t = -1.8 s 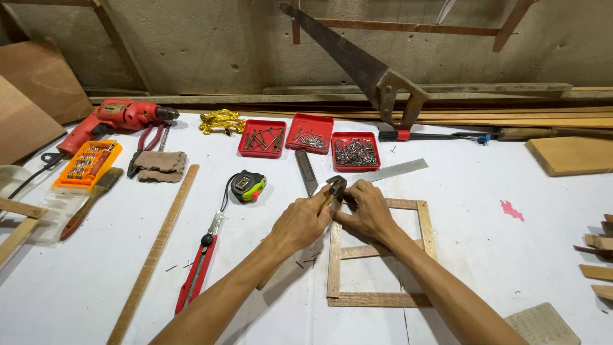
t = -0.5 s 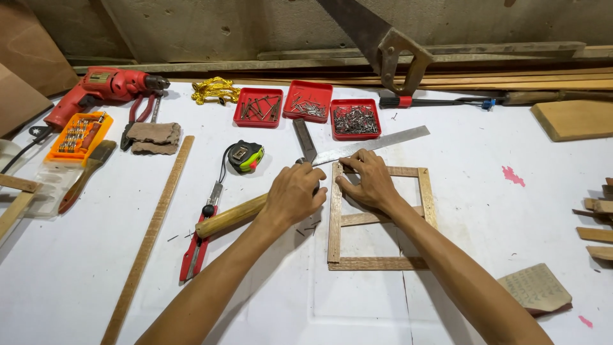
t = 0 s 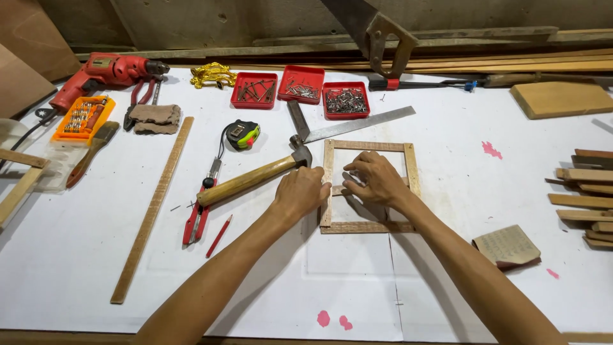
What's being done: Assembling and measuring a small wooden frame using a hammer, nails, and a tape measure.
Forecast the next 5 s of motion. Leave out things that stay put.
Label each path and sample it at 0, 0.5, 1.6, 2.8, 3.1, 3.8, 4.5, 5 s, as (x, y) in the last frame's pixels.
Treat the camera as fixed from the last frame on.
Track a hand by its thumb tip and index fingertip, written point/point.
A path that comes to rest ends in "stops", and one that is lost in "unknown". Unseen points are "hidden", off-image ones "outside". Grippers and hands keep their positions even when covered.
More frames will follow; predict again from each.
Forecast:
short pale wooden strip: (343, 190) (377, 192) (368, 182) (476, 194) stops
brown grained wooden strip: (369, 227) (369, 227) (369, 227) (382, 232) (383, 231) (382, 239) (342, 245) (342, 245)
small wooden frame: (370, 174) (375, 180) (379, 184) (387, 183) (379, 182) (375, 178) (370, 174) (370, 174)
left hand: (329, 187)/(316, 186) (338, 201)/(323, 203) (329, 190)/(317, 183) (435, 226)/(428, 208) (408, 242)/(399, 233) (385, 248)/(377, 242) (329, 238)/(309, 244) (245, 229)/(234, 229)
right hand: (346, 184)/(348, 170) (353, 197)/(355, 190) (350, 190)/(345, 178) (450, 220)/(447, 209) (435, 235)/(422, 215) (434, 235)/(421, 216) (350, 227)/(345, 215) (275, 211)/(267, 199)

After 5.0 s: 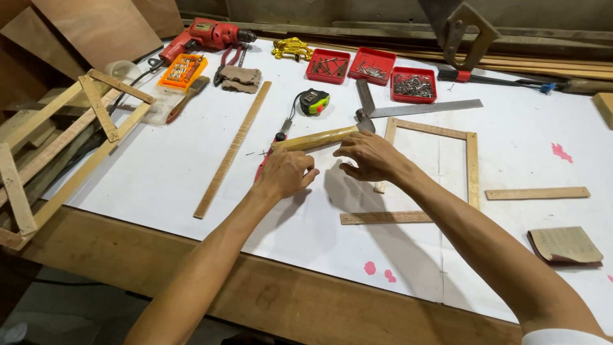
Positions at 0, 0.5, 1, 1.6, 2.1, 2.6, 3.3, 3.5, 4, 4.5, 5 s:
black and green tape measure: (314, 102) (314, 102) (319, 104) (333, 96) (422, 117) (394, 122) (371, 128) (371, 128) (377, 126) (382, 124) (384, 126)
left hand: (317, 173)/(308, 172) (305, 115)/(304, 100) (317, 102)/(316, 68) (336, 95)/(336, 71) (449, 123)/(444, 105) (424, 123)/(418, 118) (403, 103)/(383, 105) (403, 101)/(389, 104) (405, 100)/(393, 109) (408, 103)/(392, 108) (409, 108)/(395, 101)
right hand: (342, 166)/(337, 155) (327, 109)/(323, 100) (327, 91)/(328, 79) (344, 83)/(344, 75) (448, 114)/(448, 104) (501, 133)/(499, 133) (487, 134)/(488, 135) (485, 134)/(487, 135) (484, 135)/(485, 136) (489, 138)/(491, 140) (490, 136)/(491, 137)

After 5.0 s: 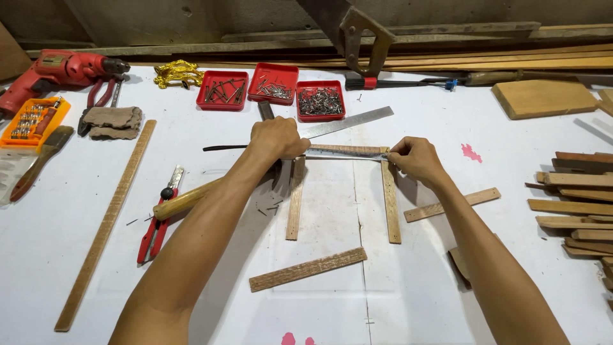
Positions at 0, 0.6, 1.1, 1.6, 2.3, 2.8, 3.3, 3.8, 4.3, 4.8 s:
black and green tape measure: (290, 153) (293, 151) (288, 151) (288, 151) (288, 150) (269, 141) stops
red pencil: (176, 249) (176, 249) (176, 249) (176, 249) (176, 249) (176, 249) (176, 249) (176, 249) (171, 242) (257, 202)
left hand: (301, 143)/(288, 134) (300, 145)/(288, 143) (303, 139)/(288, 130) (300, 145)/(296, 140) (314, 149)/(302, 136) (325, 185)/(320, 168) (211, 244)/(199, 240) (150, 254)/(140, 254) (151, 262)/(143, 262) (241, 206)/(226, 210)
right hand: (392, 158)/(393, 158) (387, 154)/(390, 153) (389, 155)/(391, 149) (388, 156)/(389, 150) (390, 159)/(394, 153) (399, 193)/(401, 185) (251, 226)/(253, 215) (176, 243)/(164, 235) (171, 249)/(160, 245) (262, 211)/(254, 200)

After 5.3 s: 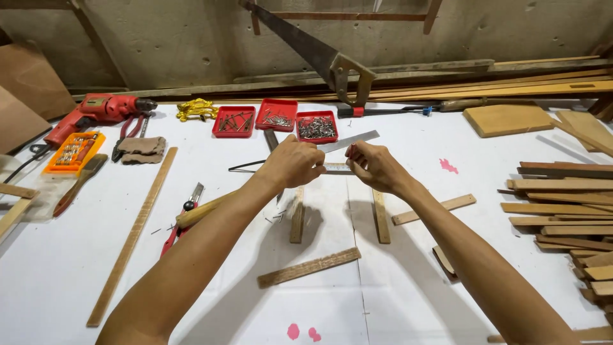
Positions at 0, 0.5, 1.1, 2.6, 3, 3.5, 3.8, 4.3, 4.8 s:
black and green tape measure: (281, 161) (281, 161) (281, 161) (286, 168) (286, 168) (281, 170) (294, 168) (263, 185) (182, 187)
red pencil: (351, 159) (349, 149) (347, 156) (337, 194) stops
left hand: (323, 172)/(312, 170) (331, 166)/(325, 165) (326, 167)/(328, 165) (302, 172)/(299, 159) (291, 163)/(291, 162) (290, 171)/(285, 168) (298, 171)/(298, 160) (261, 190)/(260, 176) (189, 191)/(177, 180)
right hand: (351, 162)/(352, 159) (343, 155)/(346, 151) (341, 159)/(344, 156) (343, 178)/(346, 170) (351, 172)/(354, 169) (350, 170)/(356, 172) (351, 166)/(356, 168) (277, 208)/(271, 180) (209, 204)/(189, 175)

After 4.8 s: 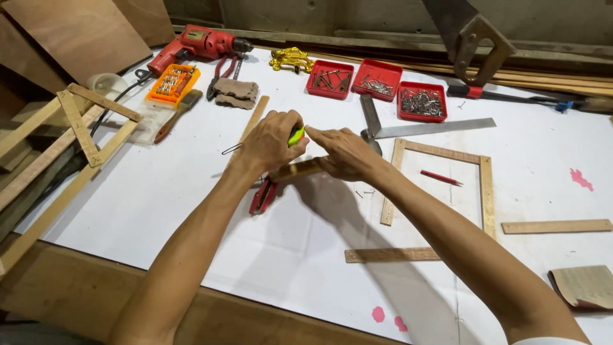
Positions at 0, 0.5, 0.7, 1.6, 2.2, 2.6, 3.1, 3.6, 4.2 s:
black and green tape measure: (296, 135) (296, 122) stops
brown grained wooden strip: (397, 255) (397, 255) (397, 255) (397, 255) (437, 236) (433, 229) stops
left hand: (305, 141)/(295, 128) (302, 128)/(299, 112) (304, 128)/(301, 113) (408, 238)/(403, 220) (448, 252)/(441, 249) (468, 251)/(465, 243) (470, 250)/(468, 243) (470, 250)/(470, 243) (470, 252)/(468, 239)
right hand: (319, 159)/(305, 124) (310, 134)/(305, 112) (310, 137)/(310, 124) (427, 224)/(424, 205) (490, 240)/(504, 219) (496, 241)/(507, 217) (494, 239)/(507, 216) stops

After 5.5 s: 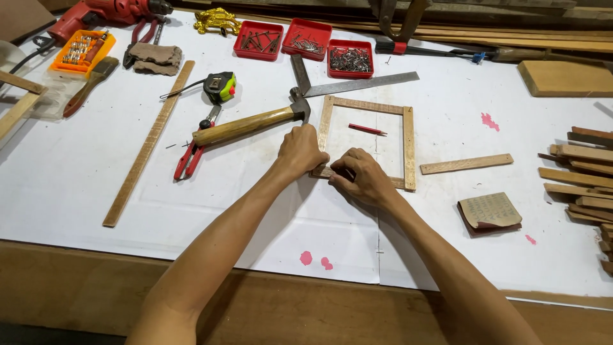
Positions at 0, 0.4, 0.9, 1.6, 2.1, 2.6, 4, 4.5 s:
brown grained wooden strip: (364, 178) (364, 180) (363, 180) (363, 181) (364, 181) (363, 182) (321, 169) (321, 169)
small wooden frame: (366, 137) (366, 138) (366, 138) (367, 138) (367, 137) (366, 138) (310, 125) (310, 125)
small metal nail: (170, 146) (170, 146) (170, 146) (170, 146) (170, 146) (170, 146) (148, 141) (141, 134)
left hand: (326, 160)/(312, 152) (323, 159)/(310, 150) (325, 159)/(312, 150) (329, 161)/(314, 151) (330, 161)/(316, 149) (329, 163)/(316, 158) (131, 143)/(129, 140) (127, 136)/(127, 133)
right hand: (331, 180)/(336, 170) (333, 180)/(338, 174) (332, 179)/(337, 172) (328, 179)/(331, 170) (328, 179)/(331, 171) (327, 180)/(329, 173) (156, 143)/(149, 139) (143, 138)/(140, 133)

